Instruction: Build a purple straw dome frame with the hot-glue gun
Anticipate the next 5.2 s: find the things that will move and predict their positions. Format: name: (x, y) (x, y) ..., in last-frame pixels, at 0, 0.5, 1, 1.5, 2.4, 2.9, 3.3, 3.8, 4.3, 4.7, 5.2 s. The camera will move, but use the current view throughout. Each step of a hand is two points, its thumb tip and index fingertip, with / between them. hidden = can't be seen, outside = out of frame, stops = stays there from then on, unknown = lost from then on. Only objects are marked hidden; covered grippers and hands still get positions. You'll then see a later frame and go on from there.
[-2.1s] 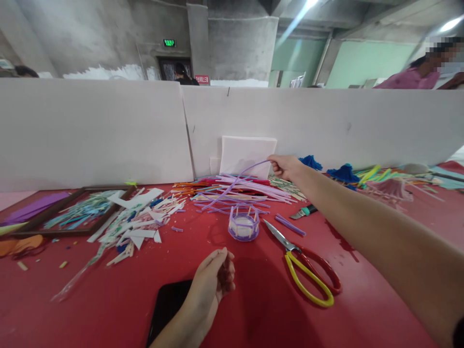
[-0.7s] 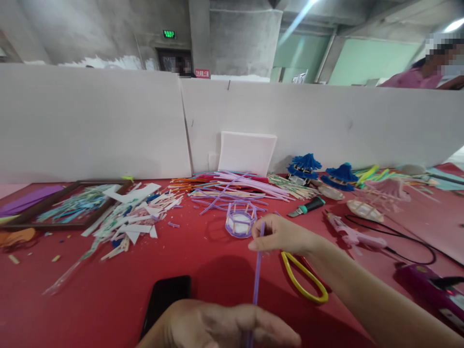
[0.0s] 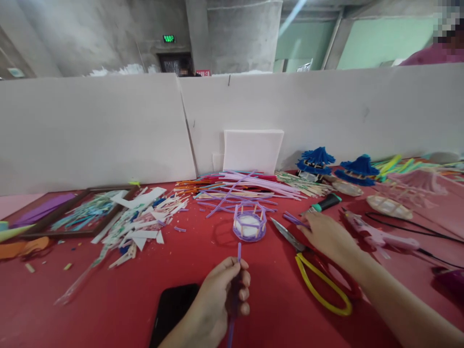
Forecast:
long purple straw: (233, 314) (239, 324) (235, 338) (235, 340) (238, 342) (237, 344) outside outside (197, 294) (205, 252) (182, 240)
bunch of short purple straws: (294, 219) (252, 272) (255, 275) (249, 292) (247, 290) (248, 268) (256, 280) (254, 279) (258, 245) (244, 250) (235, 255)
left hand: (242, 265)/(245, 267) (246, 270)/(251, 270) (263, 277)/(261, 283) (261, 272)/(262, 284) (259, 267)/(258, 285) (260, 267)/(256, 286) (266, 279)/(268, 306) (265, 282)/(259, 305) (234, 262)/(248, 259) (260, 263)/(257, 259) (247, 258)/(246, 256)
right hand: (302, 222)/(301, 222) (272, 258)/(265, 271) (257, 270)/(256, 264) (256, 268)/(241, 256) (255, 268)/(244, 256) (253, 269)/(243, 262) (257, 277)/(257, 280) (255, 275)/(254, 280) (273, 235)/(276, 248) (269, 243)/(270, 254) (267, 259)/(264, 266)

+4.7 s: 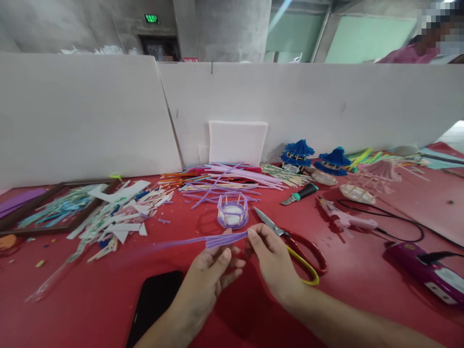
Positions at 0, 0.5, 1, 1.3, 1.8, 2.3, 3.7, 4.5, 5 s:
long purple straw: (185, 242) (160, 231) (177, 205) (148, 205) (177, 205) (186, 199) (185, 212) (191, 199) (183, 203)
bunch of short purple straws: (225, 239) (216, 244) (215, 244) (217, 245) (215, 246) (217, 246) (216, 250) (215, 246) (215, 275)
left hand: (237, 249)/(235, 245) (224, 244)/(225, 243) (222, 242)/(224, 245) (224, 244)/(227, 250) (222, 243)/(227, 251) (222, 243)/(225, 251) (223, 245)/(225, 254) (225, 246)/(227, 260) (208, 237)/(210, 255)
right hand: (247, 230)/(249, 240) (243, 245)/(241, 251) (231, 254)/(228, 251) (231, 259)/(233, 277) (230, 259)/(230, 274) (231, 265)/(234, 280) (234, 268)/(231, 282) (223, 263)/(231, 284) (212, 278)/(222, 307)

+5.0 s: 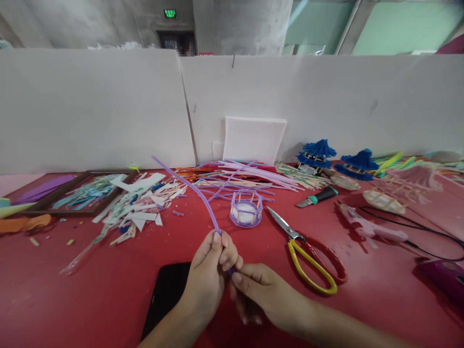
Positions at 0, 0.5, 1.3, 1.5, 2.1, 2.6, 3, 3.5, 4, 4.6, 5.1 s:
long purple straw: (201, 195) (225, 192) (235, 196) (246, 200) (249, 199) (255, 200) (251, 195) (263, 229) (263, 229) (244, 133) hidden
bunch of short purple straws: (231, 269) (230, 257) (230, 242) (234, 247) (235, 249) (237, 250) (233, 248) (221, 257) (221, 259) (223, 259) (244, 258)
scissors with red and yellow handles: (302, 246) (301, 246) (341, 273) (330, 289) (308, 287) (310, 290) (304, 291) (315, 272) (322, 263) (332, 252) (332, 252)
left hand: (227, 230)/(226, 249) (227, 227)/(227, 230) (241, 246)/(239, 232) (243, 248)/(242, 233) (246, 250)/(246, 234) (248, 251)/(248, 235) (246, 248)/(244, 232) (235, 236)/(235, 231) (227, 231)/(230, 247) (231, 232)/(233, 243) (248, 249)/(247, 271)
right hand: (227, 271)/(235, 300) (329, 264)/(323, 255) (327, 281)/(349, 283) (316, 291)/(339, 291) (302, 300)/(323, 292) (302, 303)/(322, 297) (293, 298)/(314, 297) (301, 274)/(325, 281) unknown

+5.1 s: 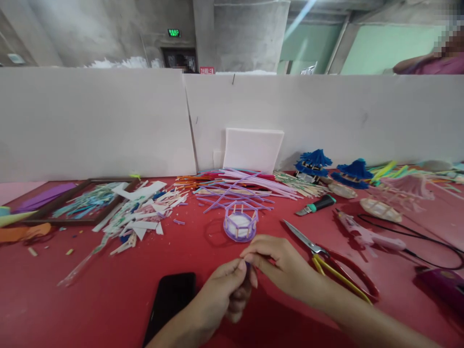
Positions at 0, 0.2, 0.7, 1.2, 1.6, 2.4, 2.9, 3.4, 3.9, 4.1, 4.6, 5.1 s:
bunch of short purple straws: (246, 268) (249, 282) (261, 257) (281, 218) (270, 210) (268, 230) (274, 242) (275, 240) (276, 233) stops
single short purple straw: hidden hidden hidden hidden hidden hidden hidden hidden hidden (270, 229) (256, 270) (261, 279)
octagonal purple straw frame: (240, 224) (240, 224) (240, 224) (242, 222) (242, 255) (245, 279) (252, 284) (258, 286) (254, 277) (254, 280) (275, 296) (275, 296)
left hand: (250, 258)/(249, 281) (256, 264)/(253, 288) (254, 259)/(245, 285) (254, 228)/(230, 194) (256, 268)/(228, 226) (259, 324)/(234, 240) (262, 315)/(241, 249) (270, 325)/(244, 250) (268, 327)/(237, 237) (270, 338)/(234, 244) (247, 269)/(240, 278) (248, 276)/(241, 287)
right hand: (245, 254)/(244, 272) (253, 272)/(252, 279) (273, 244)/(276, 251) (298, 217)/(298, 225) (283, 204)/(287, 211) (282, 219)/(284, 230) (277, 234)/(274, 233) (280, 238)/(273, 234) (279, 235)/(273, 237) (280, 232)/(272, 232) (264, 272)/(261, 277) (283, 287)/(274, 288)

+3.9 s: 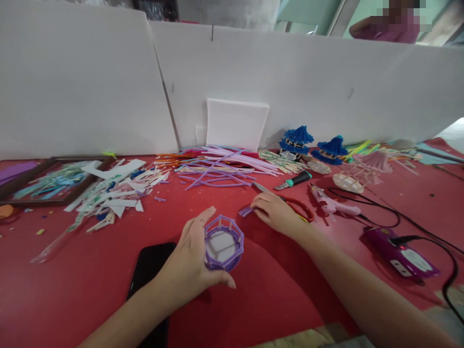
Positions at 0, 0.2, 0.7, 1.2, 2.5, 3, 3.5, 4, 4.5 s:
single short purple straw: hidden (246, 203) (227, 238) (231, 245) (235, 250) (236, 250) (220, 242) (195, 194) (196, 203)
octagonal purple straw frame: (223, 245) (222, 246) (232, 254) stops
pink hot-glue gun: (333, 205) (333, 205) (333, 205) (333, 205) (333, 205) (333, 205) (327, 201) (317, 203) (297, 230)
left hand: (236, 281)/(212, 211) (235, 289)/(210, 218) (217, 238)/(213, 246) (219, 244)/(213, 253) (220, 248)/(215, 260) (219, 249)/(214, 262) (213, 245)/(206, 261) (189, 213)/(185, 225) (187, 215)/(182, 230)
right hand: (255, 209)/(249, 211) (255, 205)/(248, 206) (233, 240)/(231, 243) (249, 251)/(242, 251) (252, 245)/(256, 258) (253, 245)/(259, 259) (344, 208)/(331, 193) (311, 211)/(306, 213) (297, 238)/(289, 236)

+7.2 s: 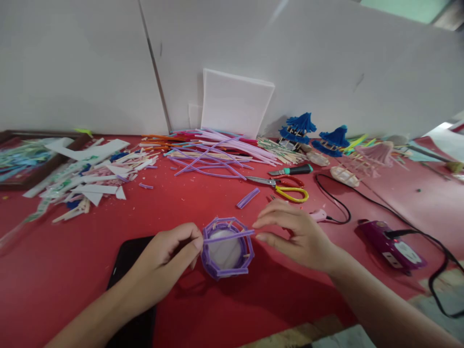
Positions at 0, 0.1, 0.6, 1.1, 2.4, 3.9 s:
right hand: (259, 235)/(255, 231) (255, 234)/(253, 235) (257, 230)/(253, 230) (260, 233)/(263, 240) (257, 229)/(257, 239) (248, 226)/(253, 243)

